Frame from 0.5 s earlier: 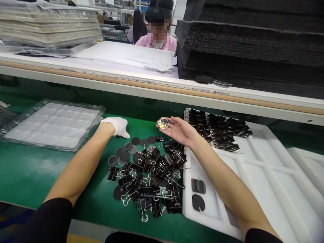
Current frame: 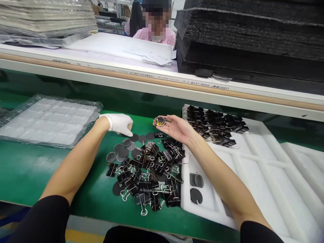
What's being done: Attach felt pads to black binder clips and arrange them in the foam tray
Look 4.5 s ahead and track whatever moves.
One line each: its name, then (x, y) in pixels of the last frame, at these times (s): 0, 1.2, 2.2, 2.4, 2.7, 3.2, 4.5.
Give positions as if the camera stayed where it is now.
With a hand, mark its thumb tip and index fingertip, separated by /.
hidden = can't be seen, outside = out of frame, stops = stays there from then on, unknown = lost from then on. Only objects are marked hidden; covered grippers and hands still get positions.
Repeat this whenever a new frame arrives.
round metal component with yellow circuitry: (160, 122) (153, 120) hidden hidden hidden hidden (166, 132)
dark round felt pad: hidden (157, 118) (149, 123) (152, 127) hidden hidden (166, 131)
black binder clip: hidden hidden (160, 123) (163, 125) (167, 129) (173, 129) (172, 127)
left hand: (131, 136)/(126, 132) (162, 123)/(157, 121) (158, 130)/(157, 129) (163, 134)/(162, 133) (171, 140)/(167, 139) (175, 144)/(172, 143) (171, 133)/(169, 130)
right hand: (166, 117)/(161, 116) (158, 119)/(158, 117) (162, 116)/(161, 118) (174, 105)/(164, 116) (180, 106)/(168, 125) (192, 104)/(174, 124) (188, 106)/(171, 118)

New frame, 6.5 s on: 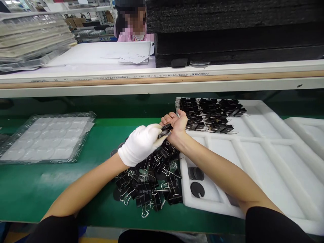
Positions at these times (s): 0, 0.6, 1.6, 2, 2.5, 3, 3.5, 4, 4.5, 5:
round metal component with yellow circuitry: (163, 135) hidden (143, 110) (139, 113) (154, 134) (158, 132) (162, 128) (162, 133) hidden hidden
dark round felt pad: (163, 133) (140, 110) (143, 109) (139, 111) (154, 131) (158, 130) (162, 126) (163, 131) hidden hidden
black binder clip: (167, 129) (145, 113) (136, 115) (134, 117) (149, 133) (151, 131) (155, 129) (158, 136) (155, 129) (151, 122)
black binder clip: hidden hidden (153, 116) (149, 116) (162, 127) (168, 129) (171, 125) (169, 127) (169, 128) (161, 122)
left hand: (164, 134)/(159, 134) (138, 104)/(140, 110) (144, 119)/(143, 111) (148, 118)/(141, 115) (157, 132)/(155, 128) (162, 137)/(155, 127) (160, 134)/(157, 126) (158, 135)/(160, 132) (161, 132)/(160, 131) (158, 127)/(157, 121)
right hand: (177, 110)/(175, 116) (149, 113)/(149, 111) (155, 113)/(159, 114) (150, 116)/(153, 114) (167, 107)/(160, 119) (183, 100)/(172, 119) (188, 101)/(178, 116) (188, 103)/(176, 117) (183, 107)/(176, 117) (177, 101)/(165, 114)

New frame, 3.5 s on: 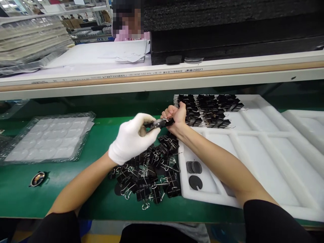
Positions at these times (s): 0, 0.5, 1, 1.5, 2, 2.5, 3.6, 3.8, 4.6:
black binder clip: (152, 125) (155, 132) (152, 125) (149, 119) (136, 111) (137, 112) (136, 119) (135, 118) (138, 117)
black binder clip: (169, 122) (167, 124) (167, 124) (159, 118) (146, 111) (147, 112) (145, 117) (144, 117) (151, 115)
left hand: (157, 129)/(154, 122) (156, 132)/(158, 128) (159, 129)/(158, 127) (156, 124)/(155, 117) (143, 113)/(142, 108) (142, 113)/(142, 110) (145, 121)/(143, 121) stops
right hand: (185, 97)/(175, 113) (185, 99)/(173, 113) (181, 104)/(174, 114) (174, 98)/(162, 111) (151, 108)/(148, 109) (151, 109)/(148, 112) (146, 119)/(147, 114) (146, 119)/(147, 113) (147, 120)/(144, 116)

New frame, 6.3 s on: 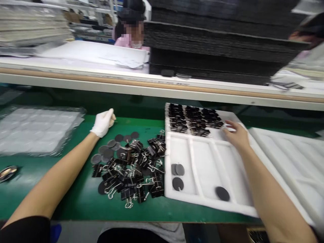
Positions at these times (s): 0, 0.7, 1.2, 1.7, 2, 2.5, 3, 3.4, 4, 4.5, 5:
round metal component with yellow circuitry: (8, 173) (25, 181) (36, 187) (109, 131) (111, 131) (113, 132) (115, 132) stops
dark round felt pad: hidden hidden (107, 149) (107, 149) (113, 147) (112, 137) (119, 130) stops
left hand: (114, 109)/(114, 120) (36, 166)/(13, 162) (56, 185)/(47, 180) (120, 129)/(116, 132) (119, 122)/(117, 126) (122, 136)/(120, 130) (124, 136)/(124, 122) (125, 137)/(129, 126) (124, 137)/(126, 125) (124, 138)/(123, 129) (124, 136)/(122, 125)

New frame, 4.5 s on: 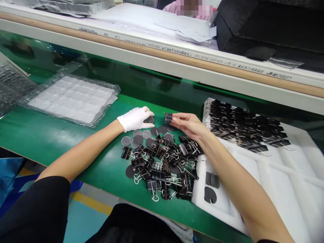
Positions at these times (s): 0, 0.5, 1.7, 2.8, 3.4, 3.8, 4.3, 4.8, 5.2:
black binder clip: (169, 118) (167, 116) (160, 120) (151, 112) (145, 115) (143, 115) (144, 115) (144, 117) (148, 119)
black binder clip: hidden hidden hidden hidden (164, 115) (155, 117) (156, 118) (157, 120) (158, 121)
left hand: (153, 126)/(153, 116) (153, 123)/(153, 110) (154, 123)/(153, 110) (154, 117)/(156, 106) (148, 118)/(151, 108) (149, 120)/(147, 112) (150, 121)/(147, 113) (151, 124)/(148, 115) (154, 125)/(151, 116)
right hand: (171, 119)/(172, 115) (168, 114)/(169, 114) (159, 98)/(158, 99) (153, 119)/(157, 120) (164, 114)/(162, 108) (155, 118)/(159, 116) (154, 95)/(158, 98) (157, 100)/(159, 101) (158, 100)/(160, 101)

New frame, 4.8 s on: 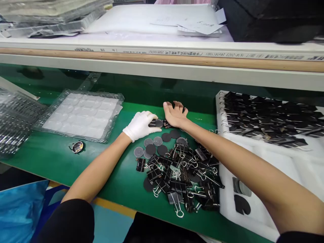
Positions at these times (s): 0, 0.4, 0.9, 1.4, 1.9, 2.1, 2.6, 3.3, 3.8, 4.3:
black binder clip: (153, 123) (157, 124) (160, 126) (160, 125) (157, 114) (152, 115) (156, 122) (155, 122) (156, 122) (160, 116)
black binder clip: (167, 124) (168, 125) (168, 124) (168, 124) (166, 111) (161, 113) (162, 120) (161, 121) (163, 121) (169, 116)
left hand: (160, 130)/(156, 120) (165, 130)/(159, 120) (165, 130)/(162, 121) (165, 131)/(162, 114) (159, 116)/(157, 110) (151, 105)/(154, 113) (154, 115)/(153, 113) (153, 114)/(152, 114) (152, 116)/(152, 111) (152, 110)/(155, 110)
right hand: (164, 104)/(166, 103) (165, 104)/(167, 103) (166, 104)/(167, 104) (166, 104)/(170, 104) (166, 98)/(163, 100) (165, 117)/(163, 109) (163, 123)/(163, 122) (161, 123)/(161, 122) (162, 123)/(159, 120) (173, 118)/(170, 114)

